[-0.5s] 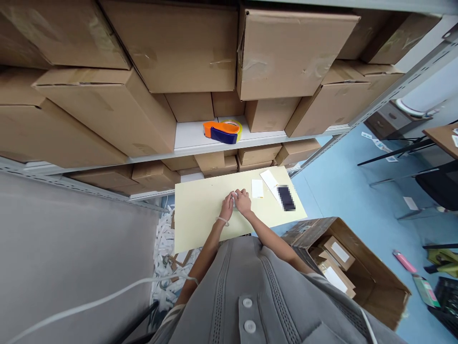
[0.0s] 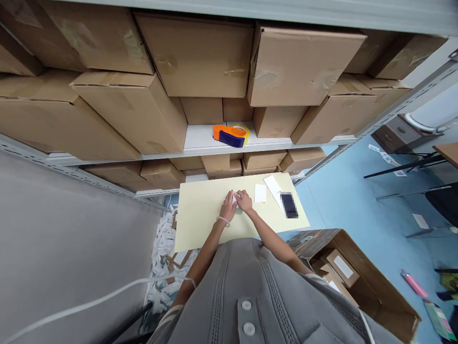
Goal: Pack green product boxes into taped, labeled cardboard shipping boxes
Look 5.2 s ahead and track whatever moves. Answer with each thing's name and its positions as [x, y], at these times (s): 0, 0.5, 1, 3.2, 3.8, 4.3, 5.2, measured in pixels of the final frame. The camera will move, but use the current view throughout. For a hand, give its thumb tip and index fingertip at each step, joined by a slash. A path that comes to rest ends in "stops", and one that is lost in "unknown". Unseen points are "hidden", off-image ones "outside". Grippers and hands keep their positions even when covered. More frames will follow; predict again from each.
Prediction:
green product box with white end: [235, 202] [241, 203] [238, 202] [253, 195] [236, 211] [200, 207] [196, 198]
left hand: [236, 201]/[233, 191] [244, 206]/[242, 193] [238, 200]/[229, 191] [242, 202]/[252, 200] [241, 216]/[238, 199] [208, 210]/[194, 207] [204, 235]/[188, 232]
right hand: [236, 193]/[234, 196] [244, 199]/[243, 196] [241, 209]/[243, 198] unknown

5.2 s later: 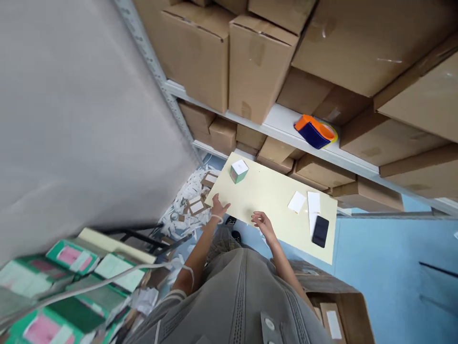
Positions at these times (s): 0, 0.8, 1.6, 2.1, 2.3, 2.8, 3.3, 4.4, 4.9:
brown cardboard shipping box with white labels: hidden hidden hidden hidden hidden hidden outside [302, 214] [304, 210]
left hand: [232, 204]/[221, 193] outside outside outside unknown
right hand: [253, 216]/[254, 214] [177, 240]/[179, 229] outside outside outside unknown

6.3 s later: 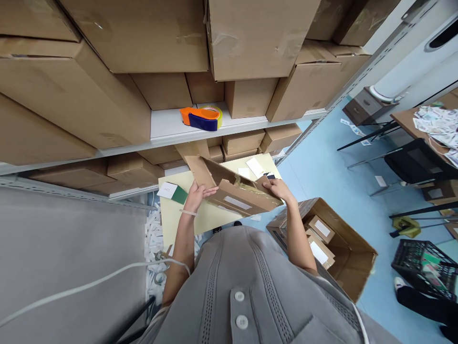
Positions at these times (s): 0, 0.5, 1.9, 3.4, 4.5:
brown cardboard shipping box with white labels: [235, 188] [225, 185] [228, 179] [229, 186] [228, 185]
left hand: [207, 185]/[205, 181] [192, 200]/[194, 191] [205, 202]/[199, 193] [207, 201]/[207, 198] [208, 197]/[201, 193]
right hand: [264, 183]/[266, 190] [259, 166]/[259, 170] [241, 153]/[249, 156] [248, 166]/[251, 156] [249, 170]/[249, 164]

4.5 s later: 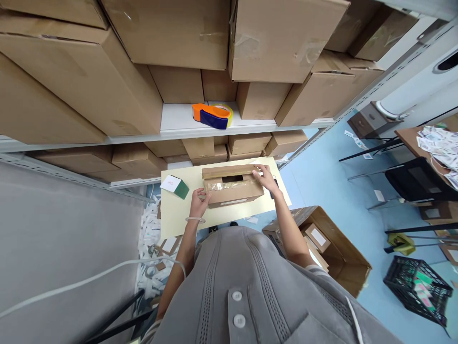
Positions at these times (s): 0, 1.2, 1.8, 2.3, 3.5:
brown cardboard shipping box with white labels: [232, 184] [219, 185] stops
orange and blue tape dispenser: [213, 116] [213, 116] [213, 116] [213, 117] [248, 169]
left hand: [210, 194]/[203, 190] [197, 194]/[194, 184] [199, 194]/[195, 180] stops
right hand: [254, 172]/[254, 166] [243, 176]/[242, 169] [243, 175]/[242, 169] [223, 128]/[222, 118] [262, 161]/[263, 172]

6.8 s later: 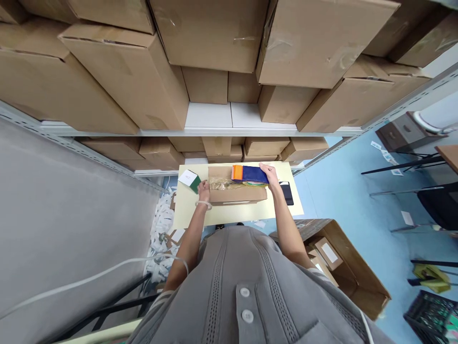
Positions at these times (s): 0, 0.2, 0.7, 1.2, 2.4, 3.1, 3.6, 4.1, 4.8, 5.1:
brown cardboard shipping box with white labels: hidden [236, 186] [237, 185] [245, 183] [237, 189] [236, 189] [248, 191] [253, 193] stops
orange and blue tape dispenser: [250, 175] [250, 174] [253, 174] [265, 174] [253, 182] [273, 171] [292, 180] [303, 182] [297, 192] [291, 191]
right hand: [260, 164]/[267, 173] [260, 163]/[267, 173] [257, 161]/[270, 169] [267, 163]/[276, 171] [253, 171]/[260, 179] [275, 160]/[284, 170] [294, 169]/[301, 179] [305, 172]/[313, 182] [289, 189]/[302, 189] [283, 186]/[292, 188]

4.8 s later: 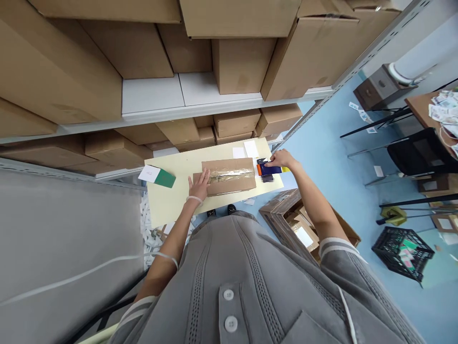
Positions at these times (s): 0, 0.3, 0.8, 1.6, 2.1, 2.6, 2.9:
orange and blue tape dispenser: [271, 168] [266, 168] [266, 169] [268, 184] [224, 126] [178, 91] [178, 90]
left hand: [207, 183]/[210, 170] [211, 183]/[209, 171] [216, 185]/[209, 170] unknown
right hand: [264, 166]/[276, 165] [257, 164]/[266, 165] [260, 163]/[265, 163] [272, 173]/[272, 180] [231, 118]/[240, 131] [175, 85]/[184, 87] [191, 101]/[195, 88]

